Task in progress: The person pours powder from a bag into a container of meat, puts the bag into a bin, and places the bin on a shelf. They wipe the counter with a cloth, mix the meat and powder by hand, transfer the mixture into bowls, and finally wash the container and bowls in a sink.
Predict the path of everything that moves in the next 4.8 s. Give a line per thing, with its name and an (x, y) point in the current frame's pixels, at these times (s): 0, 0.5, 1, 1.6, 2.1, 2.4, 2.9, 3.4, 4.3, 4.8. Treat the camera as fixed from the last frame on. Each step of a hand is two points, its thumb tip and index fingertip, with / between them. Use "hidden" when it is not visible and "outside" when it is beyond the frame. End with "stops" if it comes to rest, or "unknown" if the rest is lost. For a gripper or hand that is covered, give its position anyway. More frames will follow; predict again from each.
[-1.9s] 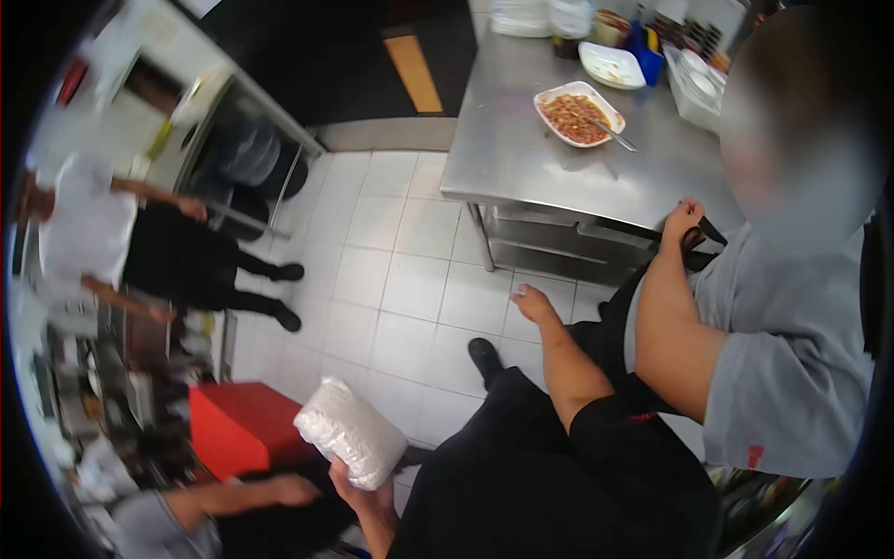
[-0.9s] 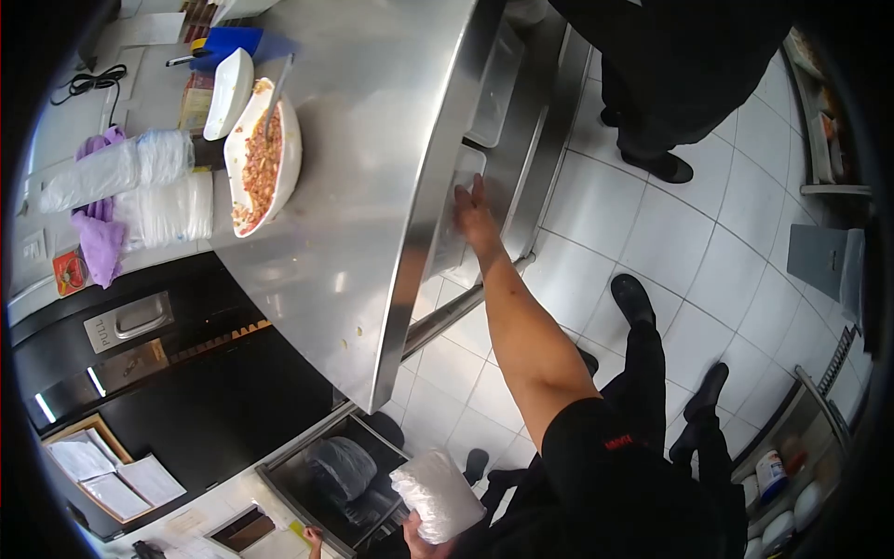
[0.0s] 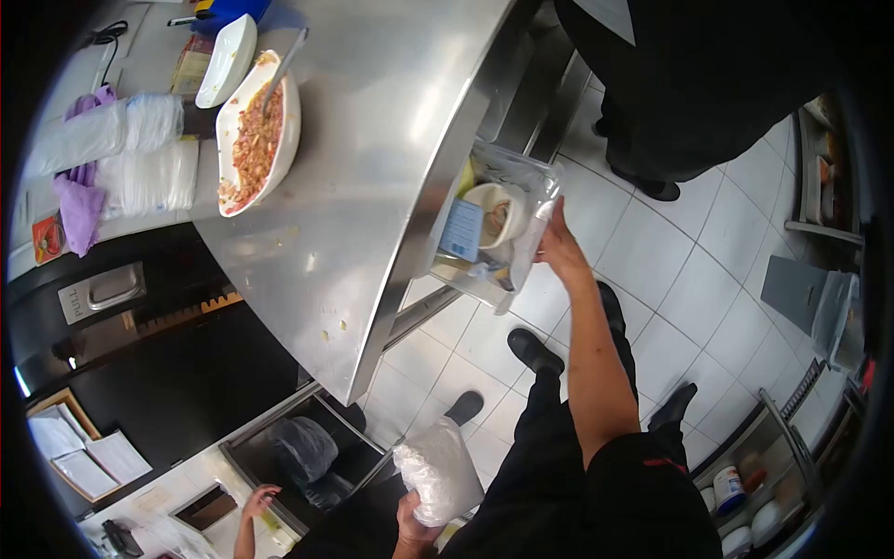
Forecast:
white printed bag of powder: (439, 471) (427, 475) (416, 485) (427, 487) (430, 490) (431, 492) (427, 490) (416, 481) (430, 450) (746, 430)
small clear plastic tub of supplies: (494, 226) (487, 252) (487, 252) (487, 252) (487, 252) (487, 252) (487, 252) (487, 252) hidden hidden
thin rubber band: hidden hidden hidden hidden hidden hidden hidden hidden (630, 352) (836, 427)
left hand: (409, 496)/(429, 471) (402, 502)/(426, 474) (394, 510)/(416, 485) (404, 513)/(428, 486) (407, 516)/(431, 490) (409, 518)/(431, 493) (403, 514)/(428, 490) (392, 505)/(415, 481) (405, 481)/(412, 418) (743, 471)/(741, 351)
right hand: (536, 217)/(560, 199) (474, 208)/(474, 202) (473, 202)/(460, 179) (480, 200)/(479, 188) (487, 200)/(486, 189) (487, 211)/(491, 200) (488, 193)/(488, 185) (595, 261)/(593, 256) (633, 336)/(637, 346) (839, 436)/(851, 377)

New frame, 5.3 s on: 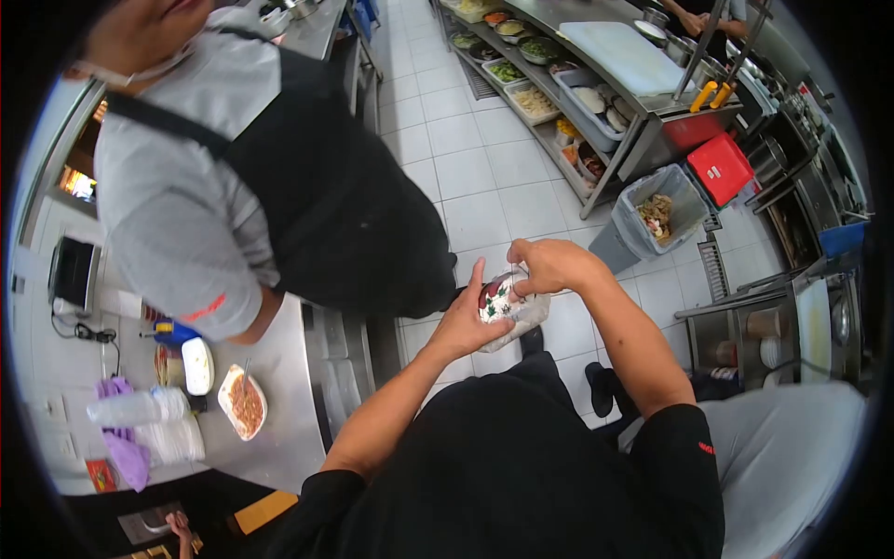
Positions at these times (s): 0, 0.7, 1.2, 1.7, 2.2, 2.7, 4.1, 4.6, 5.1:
white printed bag of powder: (511, 306) (560, 172) (494, 85) (433, 26) outside outside outside outside outside
thin rubber band: (517, 268) (514, 114) (508, 58) hidden hidden hidden hidden outside outside
left hand: (510, 325)/(477, 261) (558, 165)/(537, 139) (482, 63)/(478, 72) (414, 16)/(430, 20) outside outside outside outside outside
right hand: (518, 297)/(518, 259) (564, 155)/(542, 141) (525, 73)/(505, 46) (457, 14)/outside (416, 7)/(407, 7) outside outside outside outside

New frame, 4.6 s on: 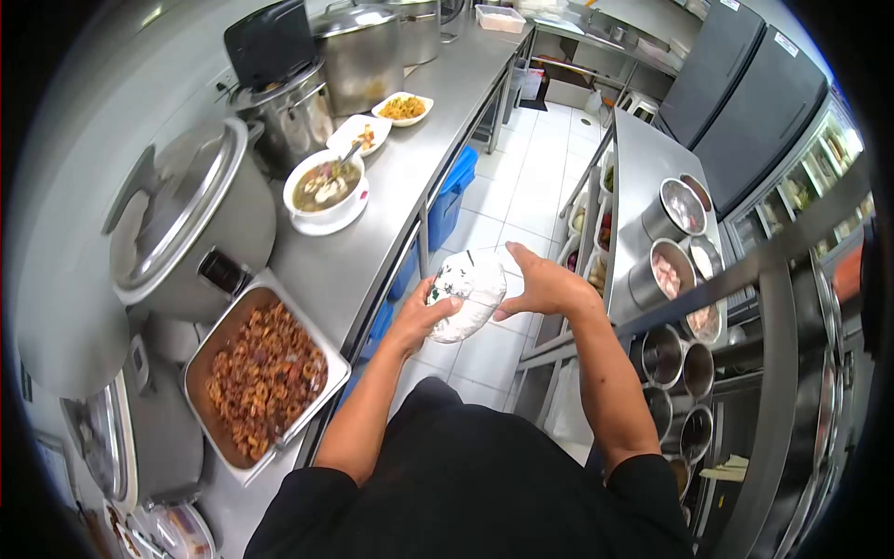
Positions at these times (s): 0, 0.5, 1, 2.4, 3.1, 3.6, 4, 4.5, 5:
white printed bag of powder: (467, 295) (509, 129) (537, 97) (589, 29) outside outside stops
thin rubber band: (492, 299) (530, 137) (545, 94) (588, 22) hidden hidden hidden hidden hidden
left hand: (461, 302)/(449, 279) (496, 123)/(506, 126) (537, 89)/(528, 94) (573, 28)/(568, 27) (537, 10)/(532, 10) outside/(536, 0) outside outside outside
right hand: (502, 317)/(516, 247) (544, 134)/(548, 147) (565, 66)/(565, 72) (589, 29)/(598, 24) outside outside outside (562, 4)/(559, 2) outside

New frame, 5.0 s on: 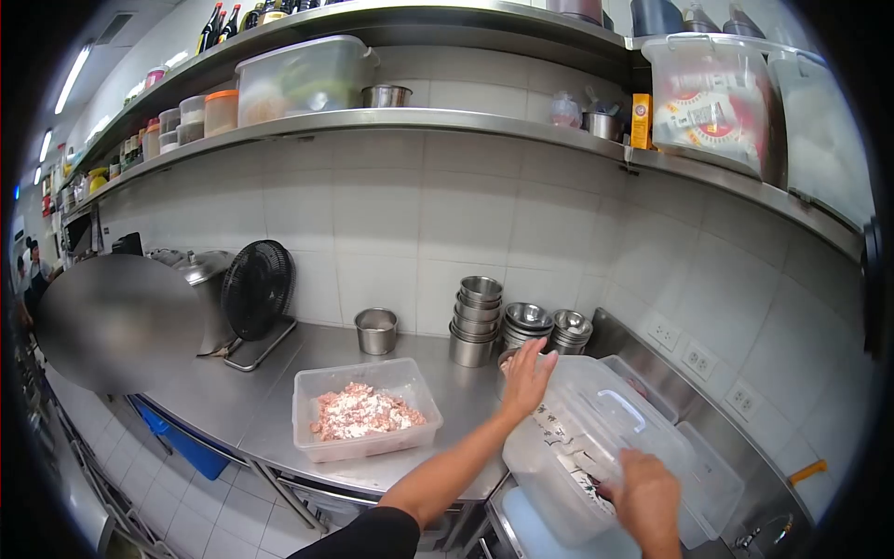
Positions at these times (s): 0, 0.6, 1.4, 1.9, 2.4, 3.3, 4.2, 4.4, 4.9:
large clear storage bin holding powder bags: (576, 464) (576, 464) (576, 464) (576, 464) (584, 480) (549, 497) (554, 166) (502, 86) (476, 74)
clear bin lid with white handle: (615, 416) (603, 430) (600, 457) (599, 458) (600, 458) (563, 454) (558, 75) (532, 48) (488, 8)
left hand: (556, 362)/(545, 344) (546, 373)/(544, 370) (566, 380)/(559, 398) (555, 387)/(546, 373) (529, 389)/(542, 396) (464, 482)/(478, 481) (399, 140)/(436, 137) (381, 53)/(415, 48) (386, 43)/(410, 48)
right hand: (623, 485)/(630, 456) (636, 472)/(660, 443) (686, 474)/(690, 474) (673, 488)/(706, 476) (658, 533)/(684, 516) outside/(632, 537) (698, 306)/(735, 287) (664, 141)/(695, 125) (565, 80)/(583, 75)

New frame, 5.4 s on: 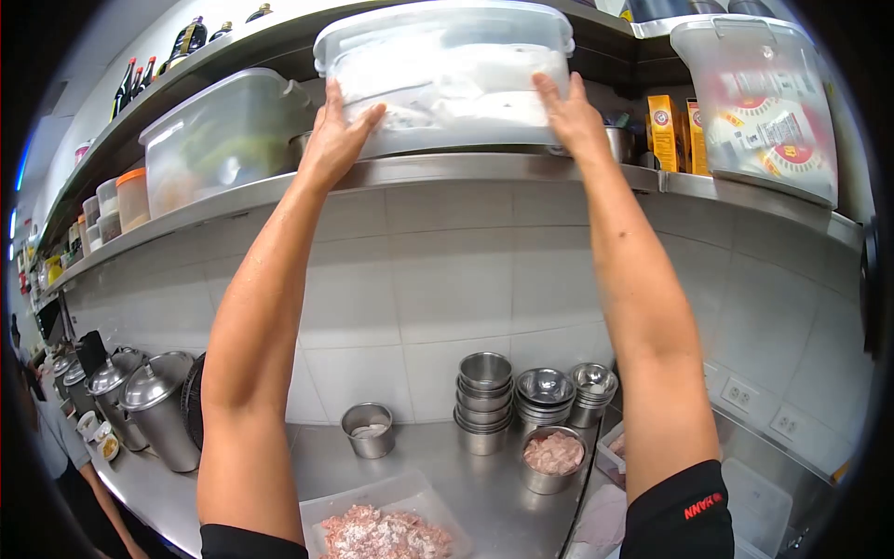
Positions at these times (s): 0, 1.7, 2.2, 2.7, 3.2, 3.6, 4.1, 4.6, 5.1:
clear rectangular container of powdered meat: (384, 528) (384, 528) (384, 528) (381, 529) (360, 510) (300, 524) (299, 519) (301, 526) (385, 506)
pale pink wiping cloth: (603, 520) (603, 520) (603, 520) (603, 520) (606, 505) (513, 548) (459, 457) (488, 496) outside

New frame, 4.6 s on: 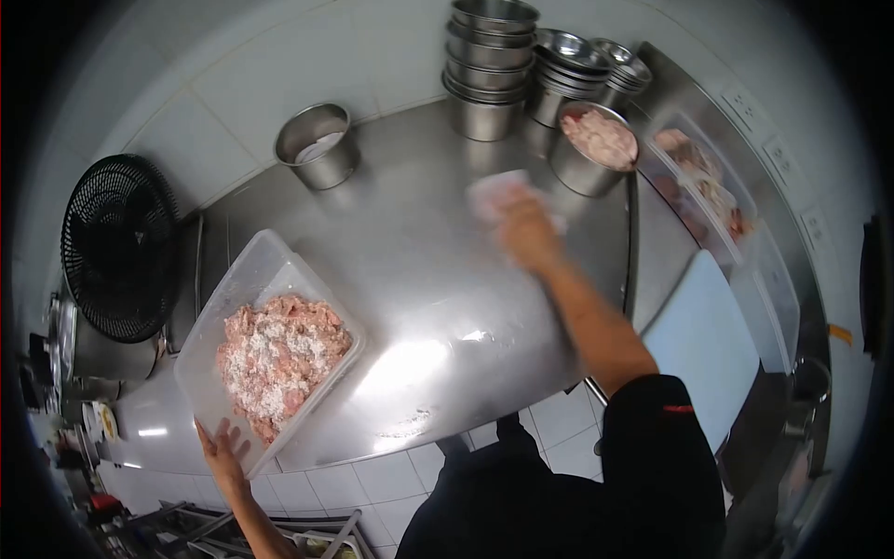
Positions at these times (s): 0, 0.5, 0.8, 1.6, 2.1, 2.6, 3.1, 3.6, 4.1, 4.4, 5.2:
clear rectangular container of powdered meat: (271, 355) (367, 262) (414, 242) (371, 308) (384, 289) (405, 322) (397, 297) (337, 363) (434, 339) (476, 287) (457, 363)
pale pink wiping cloth: (511, 204) (524, 361) (278, 415) (450, 444) (306, 446) (223, 297) (271, 243) (331, 310) (446, 416) (268, 298) (291, 378)
left hand: (219, 428)/(199, 418) (276, 307)/(257, 281) (324, 281)/(305, 249) (388, 452)/(392, 404) (344, 451)/(312, 432) (236, 279)/(221, 265) (290, 234)/(287, 213) (309, 330)/(336, 298) (402, 396)/(428, 381) (300, 276)/(280, 257) (317, 382)/(297, 359)
right hand: (499, 234)/(487, 207) (509, 385)/(502, 352) (288, 449)/(285, 423) (474, 465)/(465, 430) (431, 335)/(433, 312) (487, 402)/(492, 388) (468, 394)/(471, 376) (402, 424)/(423, 402) (479, 347)/(526, 331) (521, 302)/(568, 288) (470, 425)/(484, 410)

